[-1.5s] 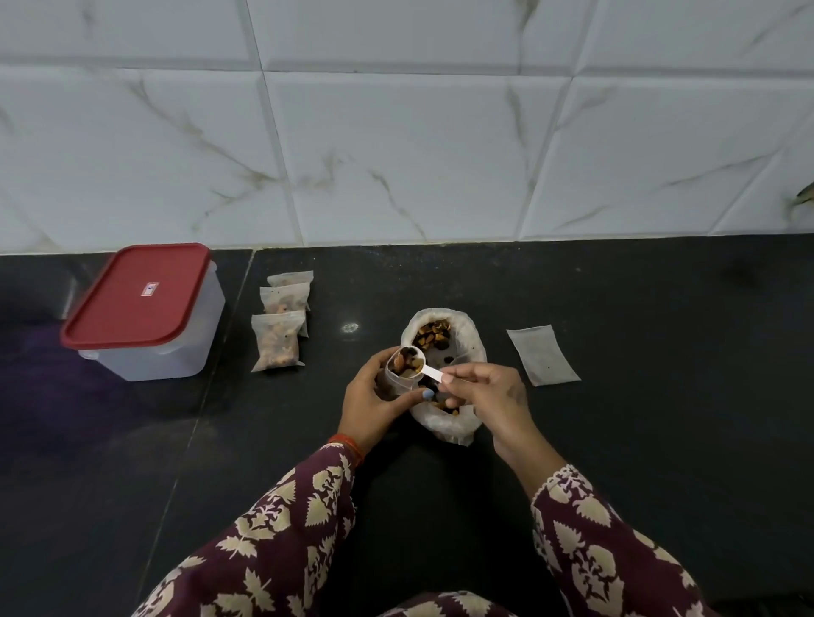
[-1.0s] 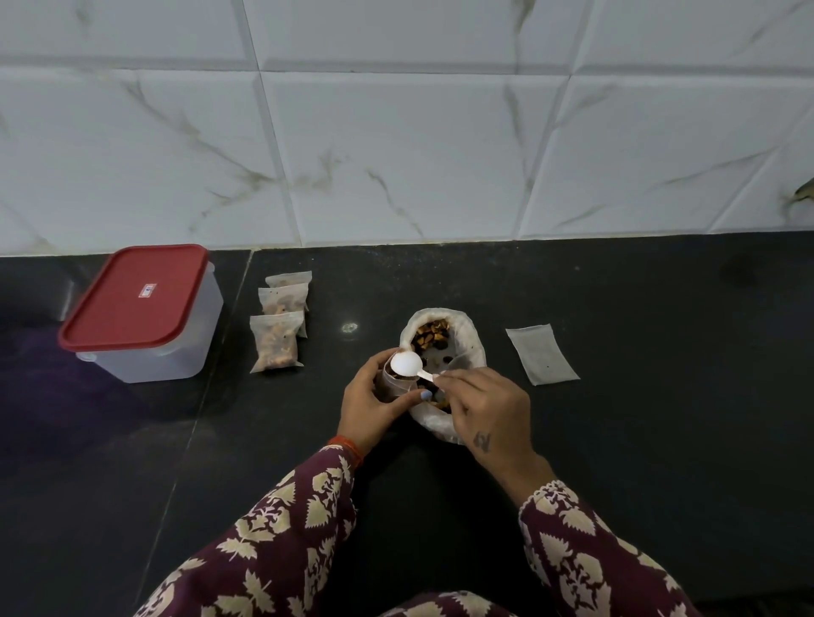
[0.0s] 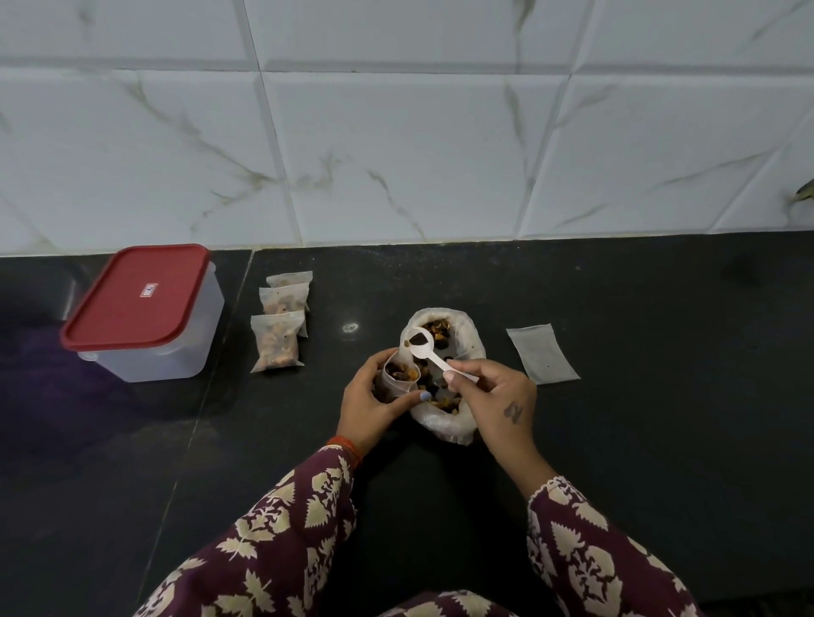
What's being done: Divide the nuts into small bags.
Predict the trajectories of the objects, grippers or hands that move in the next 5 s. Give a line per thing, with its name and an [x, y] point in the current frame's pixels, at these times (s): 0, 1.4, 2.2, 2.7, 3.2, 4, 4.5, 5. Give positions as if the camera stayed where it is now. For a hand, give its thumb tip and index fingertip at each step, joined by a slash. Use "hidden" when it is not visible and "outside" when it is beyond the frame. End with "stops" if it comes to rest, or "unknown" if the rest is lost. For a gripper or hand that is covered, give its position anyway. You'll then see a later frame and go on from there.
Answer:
white plastic measuring spoon: [431, 355] hidden hidden [461, 400] stops
small translucent zip bag: [398, 377] [388, 360] [397, 346] [405, 354] [415, 352] [424, 346] stops
left hand: [428, 395]/[404, 352] [386, 348]/[379, 343] [393, 324]/[397, 322] [390, 309]/[392, 315] [399, 313]/[406, 323] [401, 318]/[409, 317] [399, 308]/[402, 321] [404, 315]/[401, 321]
right hand: [447, 373]/[447, 360] [414, 354]/[411, 348] [419, 335]/[412, 332] [405, 338]/[412, 323] [420, 326]/[418, 318] [425, 315]/[419, 315] [426, 314]/[423, 313] [434, 314]/[429, 315]

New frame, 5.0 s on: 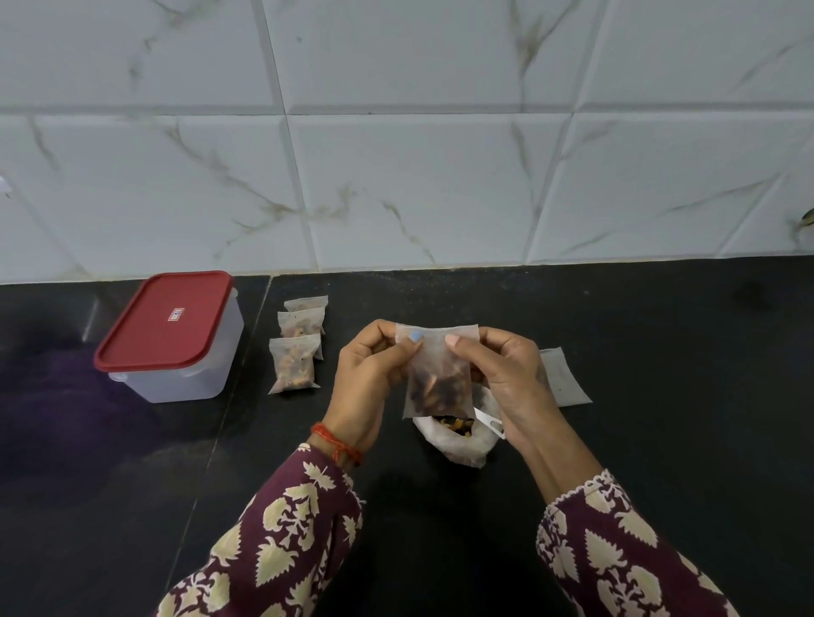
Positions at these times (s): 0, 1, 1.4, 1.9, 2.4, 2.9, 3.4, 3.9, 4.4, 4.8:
small translucent zip bag: [438, 371] [440, 373] [435, 373] [446, 373] [451, 365] [448, 364] [446, 368] [442, 377] [430, 374] [414, 382]
left hand: [419, 339]/[416, 344] [418, 338]/[421, 340] [415, 333]/[420, 341] [415, 334]/[428, 332] [410, 334]/[419, 329] [422, 338]/[428, 333] [441, 341]/[436, 339] [420, 345]/[431, 345] [401, 342]/[423, 348] [381, 349]/[405, 353]
right hand: [447, 338]/[442, 338] [455, 337]/[452, 340] [449, 334]/[448, 338] [444, 341]/[442, 336] [451, 332]/[446, 329] [448, 335]/[442, 330] [441, 337]/[440, 334] [443, 347]/[441, 353] [457, 345]/[437, 353] [436, 353]/[424, 341]

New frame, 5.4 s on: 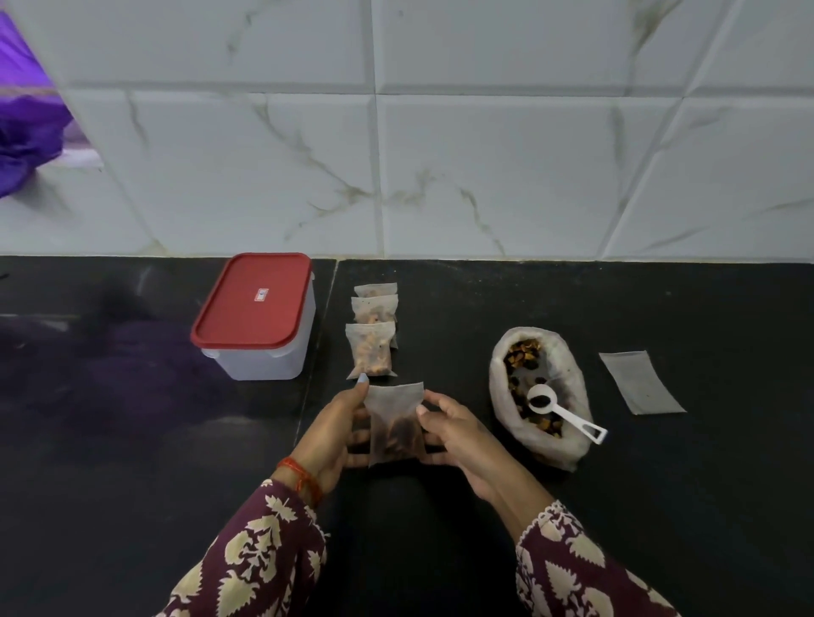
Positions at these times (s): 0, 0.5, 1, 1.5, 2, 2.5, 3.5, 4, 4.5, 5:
small translucent zip bag: [394, 422] [371, 367] stops
small translucent zip bag: [641, 383] [641, 383] [641, 383] [641, 383] [632, 379] [596, 366] [506, 384] [503, 384] [503, 388] [478, 408]
left hand: [368, 379]/[386, 392] [344, 316]/[357, 343] [410, 351]/[391, 322] [658, 390]/[650, 327] [659, 372]/[615, 345] [595, 366]/[578, 328] [551, 419]/[512, 336] [556, 421]/[525, 339] [548, 423]/[528, 352] [505, 440]/[490, 374]
right hand: [413, 407]/[412, 391] [399, 330]/[387, 345] [464, 351]/[463, 331] [652, 373]/[679, 329] [652, 386]/[659, 357] [629, 376]/[640, 345] [531, 372]/[534, 358] [528, 386]/[523, 374] [527, 383]/[522, 365] [577, 423]/[573, 421]

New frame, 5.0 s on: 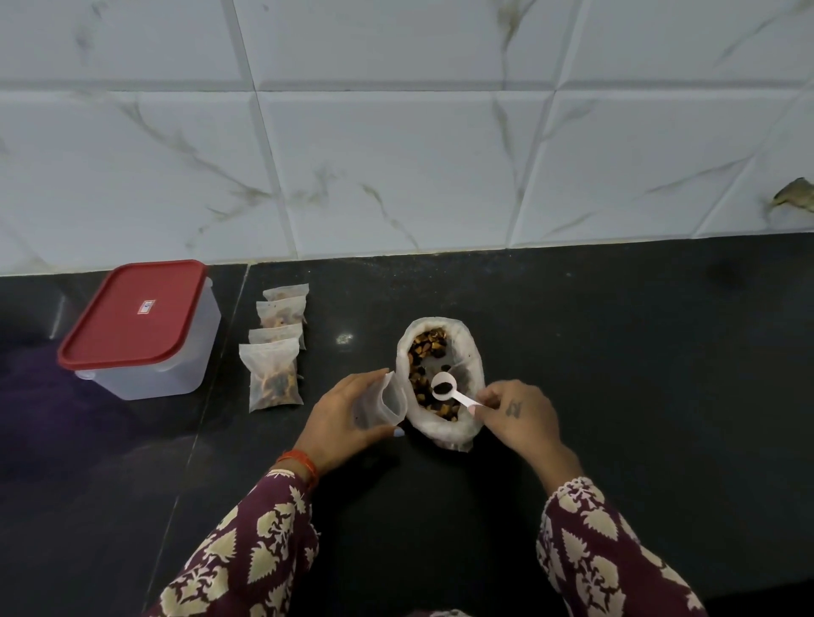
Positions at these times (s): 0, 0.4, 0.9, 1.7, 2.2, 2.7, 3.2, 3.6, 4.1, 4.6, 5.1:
white plastic measuring spoon: [457, 394] [453, 368] [439, 370] [437, 360] [427, 381] [430, 389] [442, 389] [457, 399] [443, 396] [445, 377] [450, 396]
small translucent zip bag: [383, 401] [384, 397] [384, 400] [384, 402] [391, 400] [392, 401] [393, 403] [392, 401] stops
left hand: [401, 430]/[388, 367] [412, 419]/[393, 365] [411, 418]/[392, 365] [413, 421]/[393, 365] [413, 423]/[394, 366] [414, 423]/[395, 365] [414, 424]/[395, 366] [416, 423]/[395, 365] [422, 416]/[400, 360] stops
right hand: [472, 405]/[471, 403] [468, 370]/[469, 372] [458, 377]/[452, 379] [451, 372]/[443, 374] [446, 390]/[440, 394] [450, 392]/[439, 387] [463, 389]/[455, 386] [467, 395]/[460, 396] [461, 399]/[460, 399] [462, 376]/[457, 373] [477, 393]/[463, 392]

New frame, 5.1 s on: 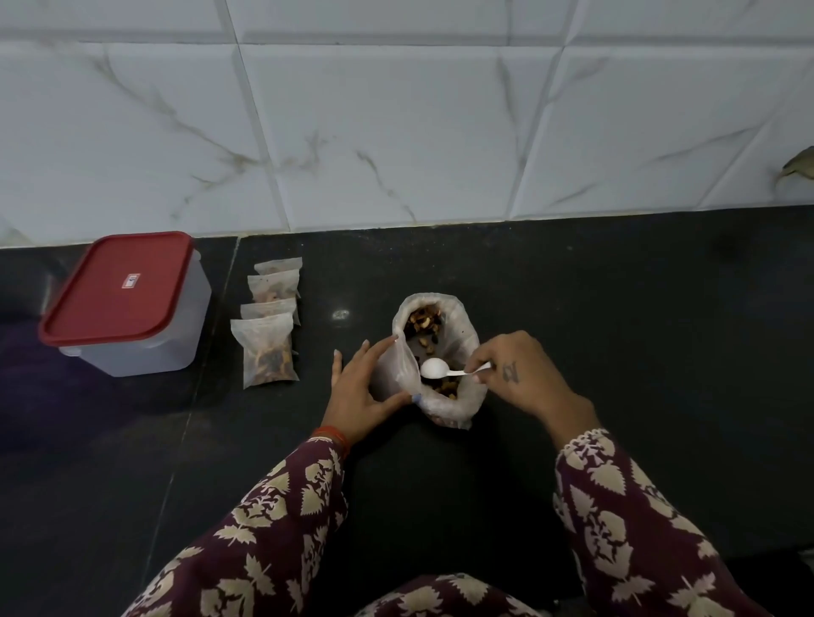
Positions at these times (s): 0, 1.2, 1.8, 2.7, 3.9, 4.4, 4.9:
white plastic measuring spoon: [448, 371] [447, 379] [438, 365] [417, 355] [412, 361] [426, 346] [430, 333]
left hand: [418, 393]/[394, 335] [420, 394]/[399, 338] [418, 393]/[395, 335] [422, 374]/[406, 334] [412, 379]/[396, 340] stops
right hand: [476, 369]/[461, 367] [470, 379]/[464, 378] [459, 379]/[453, 375] [440, 360]/[430, 352] [450, 374]/[438, 369] [453, 362]/[451, 351] [442, 340]/[433, 341]

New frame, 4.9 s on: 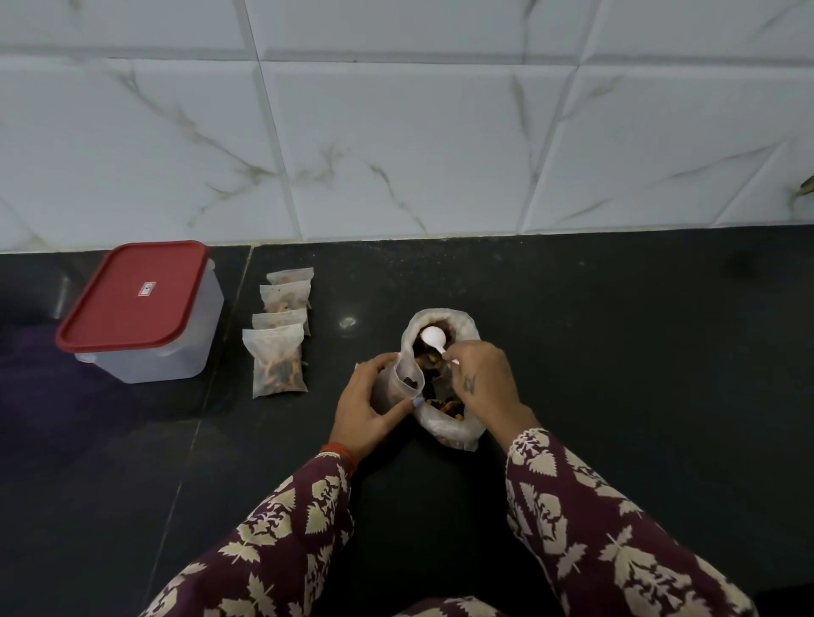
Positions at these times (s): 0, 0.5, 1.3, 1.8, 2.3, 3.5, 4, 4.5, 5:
white plastic measuring spoon: [440, 347] [430, 351] [466, 383] [464, 400] [466, 404] [453, 403] [453, 388] [442, 370] [416, 384]
small translucent zip bag: [398, 383] [398, 385] [395, 400] [401, 406] [403, 406] [409, 397] [407, 396] [400, 388] [394, 393]
left hand: [422, 397]/[403, 354] [422, 397]/[407, 355] [418, 414]/[403, 368] [423, 426]/[401, 373] [424, 426]/[403, 371] [437, 413]/[407, 367] [431, 413]/[405, 363] [428, 407]/[405, 360] [423, 405]/[403, 366]
right hand: [453, 355]/[443, 355] [451, 359]/[437, 358] [492, 384]/[477, 382] [479, 398]/[467, 390] [480, 401]/[470, 396] [472, 412]/[463, 406] [476, 405]/[469, 396] [470, 382]/[464, 371] [443, 407]/[428, 397]

